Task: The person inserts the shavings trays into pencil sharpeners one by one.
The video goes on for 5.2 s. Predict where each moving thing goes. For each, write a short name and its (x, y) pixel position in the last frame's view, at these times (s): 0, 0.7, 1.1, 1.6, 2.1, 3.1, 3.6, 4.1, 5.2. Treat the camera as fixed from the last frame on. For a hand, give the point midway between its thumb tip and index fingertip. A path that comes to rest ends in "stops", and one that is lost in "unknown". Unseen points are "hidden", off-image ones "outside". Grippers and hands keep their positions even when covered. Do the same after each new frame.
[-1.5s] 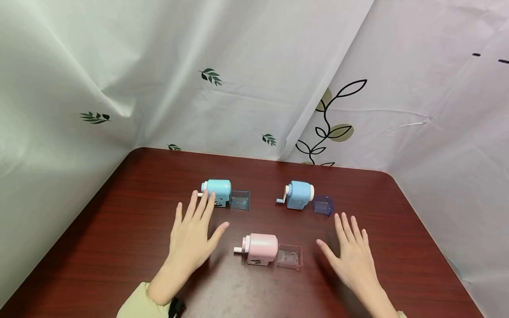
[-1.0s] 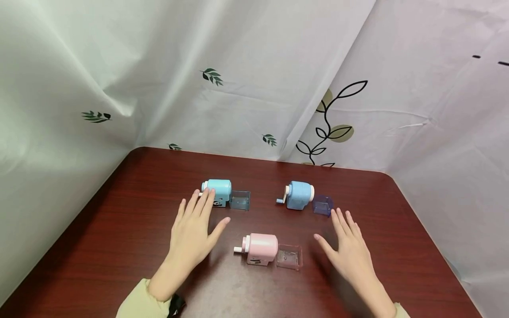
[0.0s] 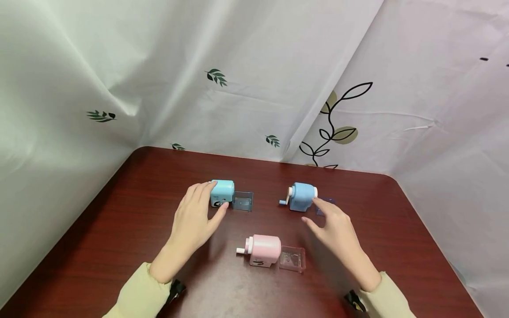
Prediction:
left hand: (216, 196) (219, 190) (216, 187) (217, 184) (217, 182) (217, 182) (218, 183) (221, 183) (223, 188)
right hand: (306, 211) (291, 201) (274, 192) (268, 191) (263, 189) (253, 192) (251, 191) (248, 194) (243, 199)

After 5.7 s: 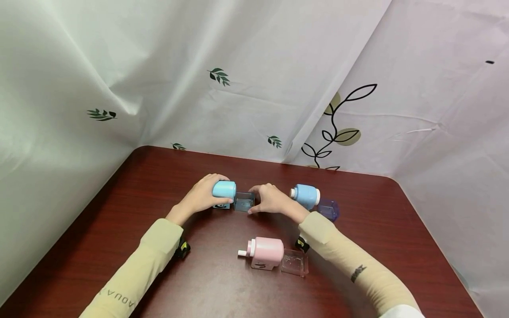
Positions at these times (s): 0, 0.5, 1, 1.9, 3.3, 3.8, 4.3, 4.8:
right hand: (244, 204) (244, 204) (244, 203) (241, 202) (237, 201) (235, 201) stops

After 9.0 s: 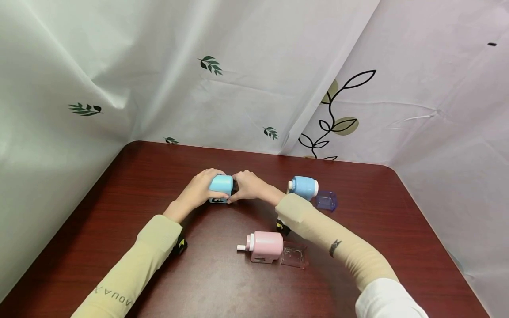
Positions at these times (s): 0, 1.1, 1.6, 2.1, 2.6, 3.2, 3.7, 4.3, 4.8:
left hand: (222, 187) (221, 186) (221, 187) (221, 186) (223, 185) (233, 175) (242, 167) (258, 163) (272, 167)
right hand: (224, 195) (223, 196) (222, 196) (223, 195) (225, 191) (234, 182) (243, 174) (262, 163) (278, 157)

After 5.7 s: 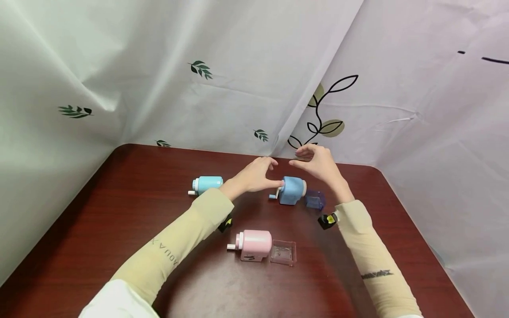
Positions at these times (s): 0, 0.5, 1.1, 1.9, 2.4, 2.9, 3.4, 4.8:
left hand: (278, 174) (282, 180) (289, 182) (292, 186) (291, 187) stops
right hand: (291, 159) (298, 162) (307, 169) (315, 185) (314, 193) (314, 197) (313, 202) (313, 202)

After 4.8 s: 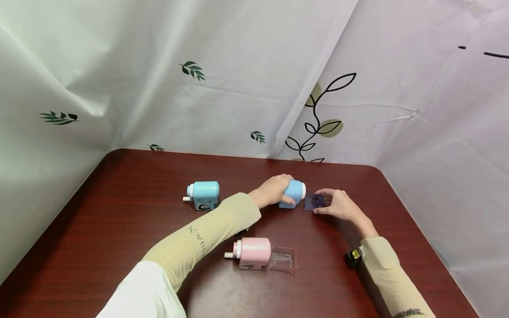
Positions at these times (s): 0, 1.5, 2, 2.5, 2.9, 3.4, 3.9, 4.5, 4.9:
clear purple shavings tray: (315, 202) (307, 200) (305, 199) (303, 200) (303, 200) (302, 202) hidden hidden hidden
right hand: (312, 205) (299, 201) (296, 200) stops

